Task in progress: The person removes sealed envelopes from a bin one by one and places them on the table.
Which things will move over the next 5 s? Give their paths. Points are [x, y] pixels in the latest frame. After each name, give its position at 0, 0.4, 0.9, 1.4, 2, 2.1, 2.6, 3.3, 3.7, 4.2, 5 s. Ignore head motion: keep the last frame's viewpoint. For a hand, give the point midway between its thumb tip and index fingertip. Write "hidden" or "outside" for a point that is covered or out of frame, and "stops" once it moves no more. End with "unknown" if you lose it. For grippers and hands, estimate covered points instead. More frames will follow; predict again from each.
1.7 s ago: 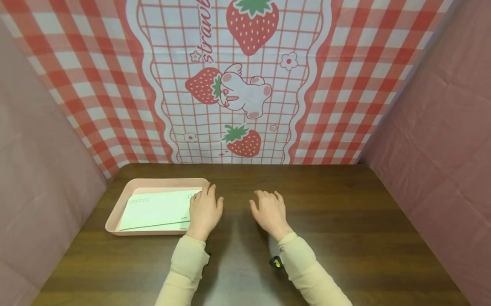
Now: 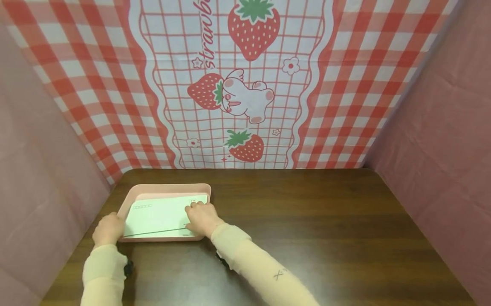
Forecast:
pale green envelope: [163, 215] [163, 215] [163, 215] [163, 215] [164, 214] [163, 213] [164, 211] [166, 210] [166, 207] [173, 208] [173, 217]
right hand: [193, 219] [191, 217] [191, 217] [194, 214] [193, 216] [192, 218] [194, 219] [193, 212] [195, 204] [204, 197] [208, 203]

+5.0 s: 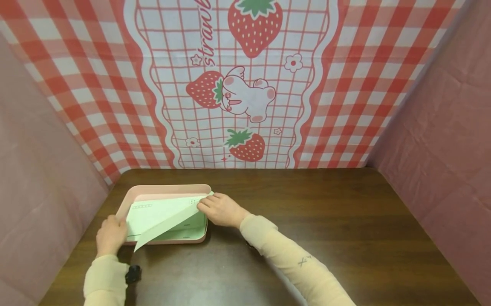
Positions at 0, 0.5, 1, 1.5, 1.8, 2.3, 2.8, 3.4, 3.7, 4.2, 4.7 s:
pale green envelope: [172, 221] [177, 211] [205, 189] [232, 178] [240, 177] [244, 181] stops
right hand: [208, 205] [210, 200] [233, 185] [255, 181] [260, 180] [263, 186] [265, 192] [266, 194] [259, 193] [223, 191] [191, 212]

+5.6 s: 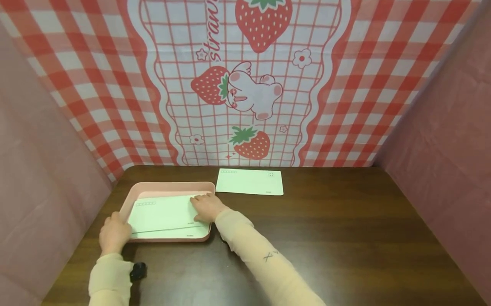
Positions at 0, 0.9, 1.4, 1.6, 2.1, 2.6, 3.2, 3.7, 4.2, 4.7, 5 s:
pale green envelope: [170, 213] [170, 213] [170, 213] [170, 213] [171, 212] [170, 211] [171, 214] [181, 207] [209, 205] [234, 197] [250, 191]
right hand: [197, 208] [199, 205] [200, 205] [198, 209] [194, 218] [191, 215] [195, 213] [206, 204] [238, 201] [262, 192] [278, 191]

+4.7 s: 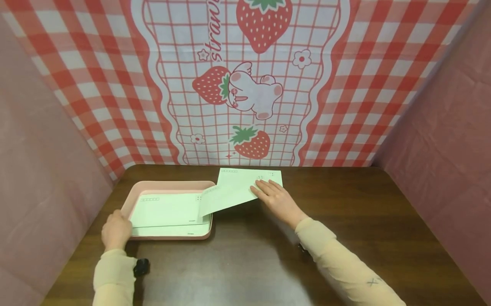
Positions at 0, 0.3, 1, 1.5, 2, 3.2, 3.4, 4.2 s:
pale green envelope: [234, 196] [251, 190] [253, 206] stops
right hand: [262, 191] [278, 190] [281, 212] [280, 212] [281, 213] [236, 206] [219, 206] [195, 224]

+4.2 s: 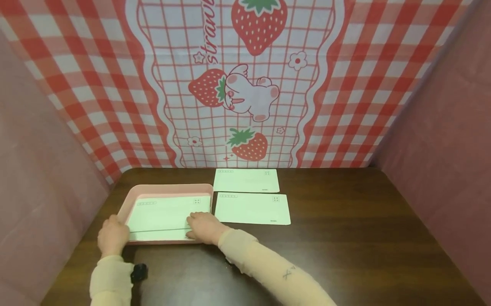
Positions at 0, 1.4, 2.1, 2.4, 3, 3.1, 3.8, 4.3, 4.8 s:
pale green envelope: [169, 213] [168, 211] [168, 213] [168, 216] [181, 213] [184, 213] [202, 208] [211, 202] [243, 180]
right hand: [193, 227] [200, 217] [200, 219] [202, 212] [215, 205] [218, 207] [239, 198] [250, 195] [276, 176]

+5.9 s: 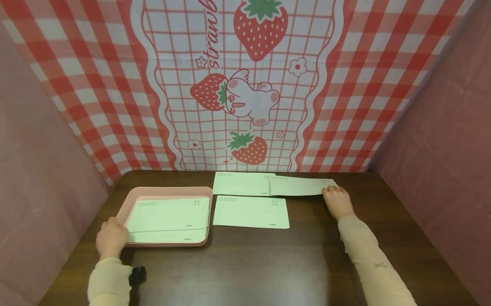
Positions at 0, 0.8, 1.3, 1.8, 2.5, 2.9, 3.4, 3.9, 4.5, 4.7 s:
right hand: [330, 191] [336, 193] [332, 190] [332, 190] [278, 183] [228, 194] [199, 221] stops

